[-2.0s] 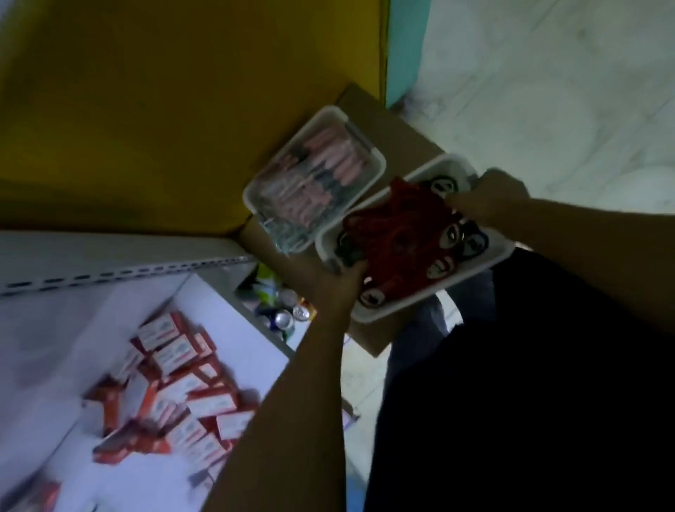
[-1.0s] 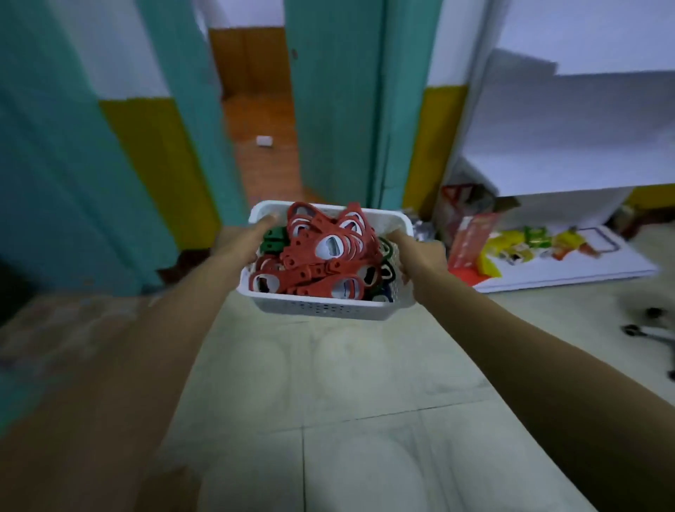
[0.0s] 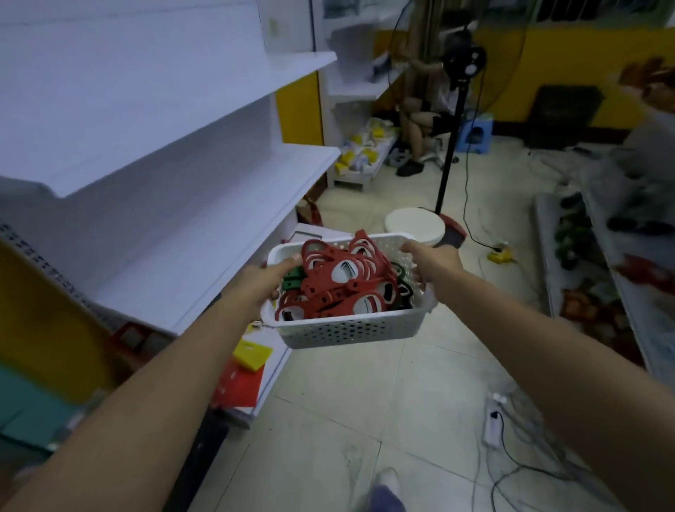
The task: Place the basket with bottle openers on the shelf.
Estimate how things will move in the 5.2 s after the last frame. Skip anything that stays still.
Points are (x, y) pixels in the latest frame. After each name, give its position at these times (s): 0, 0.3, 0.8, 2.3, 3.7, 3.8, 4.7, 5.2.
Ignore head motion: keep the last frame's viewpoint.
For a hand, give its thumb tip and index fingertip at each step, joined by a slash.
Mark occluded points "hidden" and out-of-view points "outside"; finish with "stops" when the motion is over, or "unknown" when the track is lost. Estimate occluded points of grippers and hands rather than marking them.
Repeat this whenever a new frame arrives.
white perforated basket for bottle openers: (348, 292) (366, 224) (350, 178) (287, 144) hidden hidden hidden hidden
pile of multicolored bottle openers: (343, 280) (361, 218) (348, 177) (287, 142) hidden hidden hidden hidden
left hand: (300, 255)/(282, 277) (328, 199)/(318, 212) (326, 168)/(318, 177) (281, 152)/(277, 160) (351, 491)/outside outside unknown
right hand: (400, 247)/(409, 260) (406, 194)/(413, 208) (378, 162)/(381, 173) (301, 144)/(301, 144) (305, 422)/(286, 472) (319, 486)/outside unknown

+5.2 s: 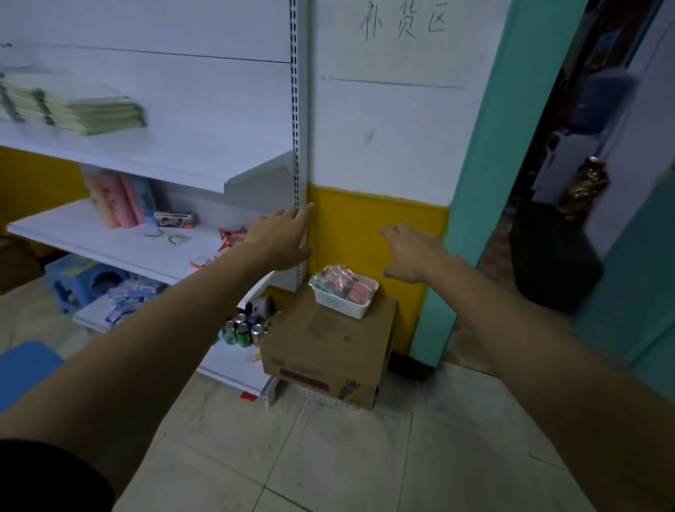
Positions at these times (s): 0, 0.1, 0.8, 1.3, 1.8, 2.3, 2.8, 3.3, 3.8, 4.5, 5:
white basket of pink peelers: (344, 291) (344, 291) (344, 291) (347, 291) (345, 287) (378, 328) (388, 470) outside outside hidden hidden
left hand: (314, 242)/(311, 197) (315, 241)/(313, 202) (329, 277)/(324, 261) (329, 281)/(311, 279) (337, 275)/(329, 279) (377, 309)/(372, 313) (400, 441)/(401, 431) outside unknown
right hand: (381, 271)/(382, 228) (379, 265)/(378, 229) (368, 271)/(363, 262) (363, 295)/(374, 300) (360, 285)/(365, 288) (391, 330)/(408, 364) (396, 490)/outside outside outside unknown

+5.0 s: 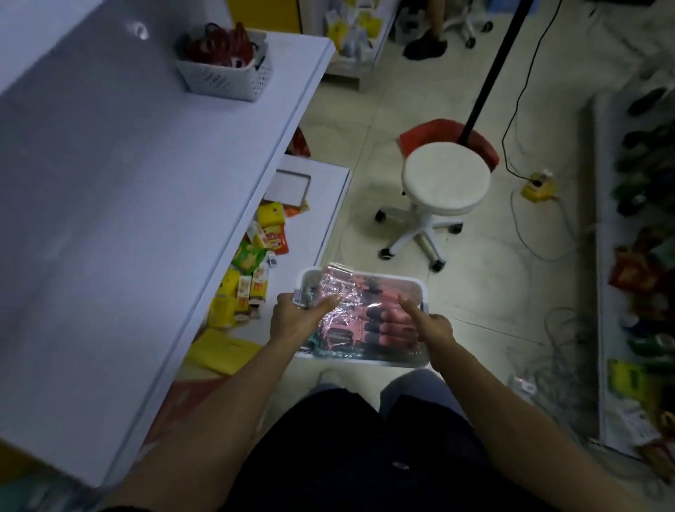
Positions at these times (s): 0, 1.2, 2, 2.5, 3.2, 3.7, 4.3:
white basket of pink peelers: (362, 317) (330, 78) (295, 67) (299, 64) (321, 33) (310, 27) (298, 25)
left hand: (336, 297)/(296, 295) (302, 53)/(290, 89) (288, 53)/(280, 84) (296, 66)/(291, 66) (291, 24)/(284, 35) (272, 13)/(266, 11) (296, 17)/(271, 3)
right hand: (399, 298)/(403, 317) (353, 39)/(357, 58) (290, 18)/(300, 28) (295, 15)/(297, 24) (347, 6)/outside (333, 15)/(326, 13) (318, 27)/(320, 19)

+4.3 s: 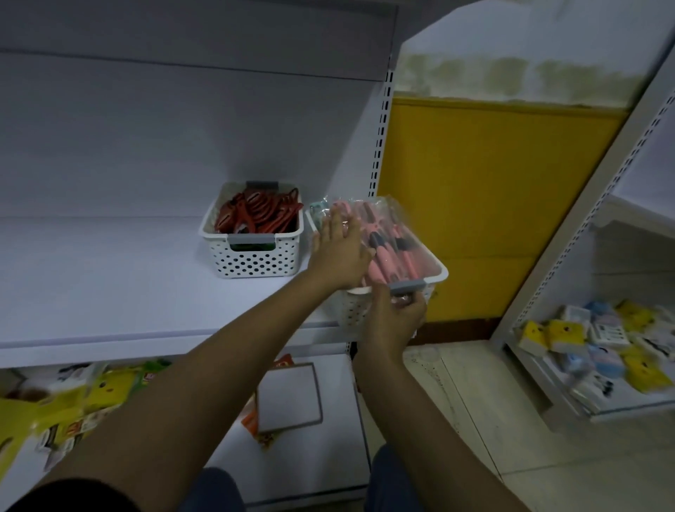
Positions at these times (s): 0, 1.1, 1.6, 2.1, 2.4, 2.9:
white perforated basket for bottle openers: (255, 232) (255, 232) (255, 232) (261, 228) (272, 230) (226, 241)
white basket of pink peelers: (378, 259) (349, 229) (347, 224) stops
pile of multicolored bottle openers: (257, 212) (257, 212) (257, 212) (256, 209) (266, 212) (223, 223)
left hand: (369, 246)/(352, 209) (349, 247)/(360, 224) (293, 252)/(287, 203) (120, 295)/(108, 271) (126, 298)/(126, 271) (122, 283)/(133, 264)
right hand: (376, 281)/(405, 278) (385, 226)/(390, 231) (322, 240)/(323, 215) (170, 240)/(207, 234) (197, 237)/(222, 237) (151, 251)/(158, 262)

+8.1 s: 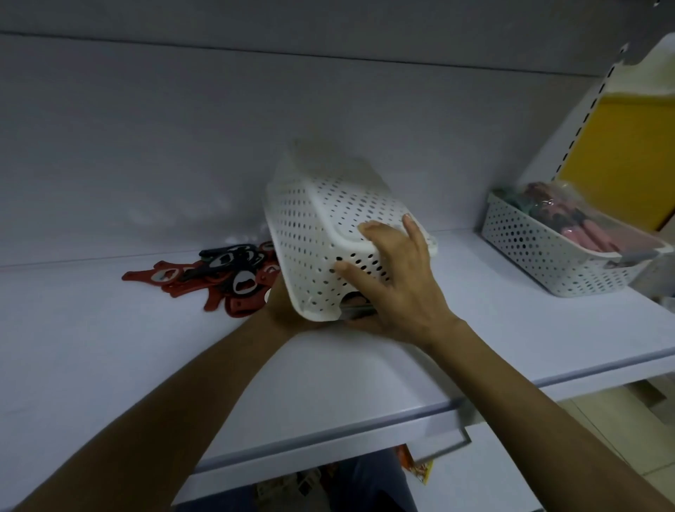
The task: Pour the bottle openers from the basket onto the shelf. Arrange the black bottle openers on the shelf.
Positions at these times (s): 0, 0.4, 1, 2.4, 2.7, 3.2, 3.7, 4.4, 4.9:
white perforated basket for bottle openers: (343, 232) (332, 223) (459, 241) (470, 247) stops
black bottle opener: hidden hidden hidden (221, 317) (221, 317) (221, 317) (221, 317) (141, 270) (153, 279)
black bottle opener: hidden hidden hidden hidden hidden hidden hidden (178, 308) (215, 304)
right hand: (330, 300)/(338, 251) (332, 283)/(354, 231) (504, 244)/(552, 260) (557, 285)/(551, 302) (422, 286)/(442, 280) (221, 277)/(220, 263) (227, 288)/(240, 264) (122, 309)/(137, 303) (191, 306)/(208, 302)

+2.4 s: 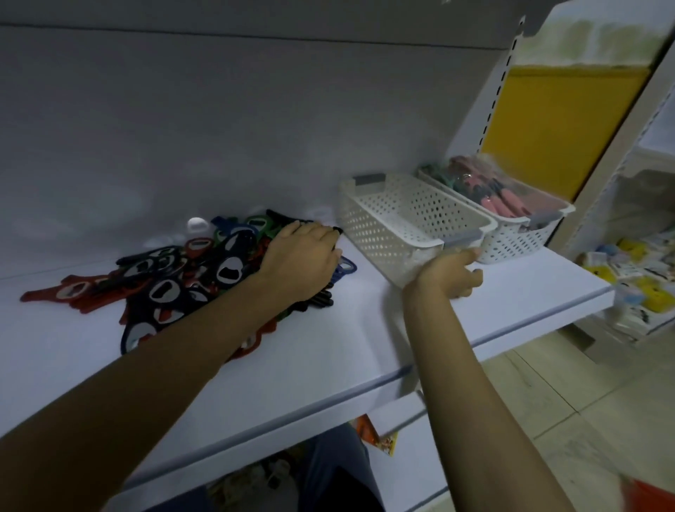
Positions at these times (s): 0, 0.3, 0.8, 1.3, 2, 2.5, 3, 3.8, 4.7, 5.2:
black bottle opener: (140, 325) (140, 325) (140, 325) (140, 325) (32, 287) (51, 296) (57, 275) (60, 281) (30, 283) (26, 281)
black bottle opener: hidden hidden hidden hidden (80, 324) (132, 314) (131, 326) (126, 311) hidden hidden
black bottle opener: hidden hidden hidden (133, 270) (133, 270) (133, 270) (133, 270) (133, 270) (116, 281) (103, 244)
left hand: (331, 246)/(328, 235) (254, 272)/(253, 244) (84, 344)/(68, 307) (102, 340)/(105, 307) (34, 288)/(72, 282) (64, 302)/(70, 284) (63, 276)/(71, 275) (79, 281)/(76, 275) (43, 275)/(45, 263) (39, 268)/(41, 262)
right hand: (474, 254)/(474, 271) (344, 270)/(367, 262) (129, 284)/(130, 269) (144, 295)/(158, 268) (5, 334)/(29, 325) (103, 319)/(123, 313) (101, 290)/(136, 281) (101, 315)/(111, 299) (99, 286)/(110, 260) (100, 241)/(104, 239)

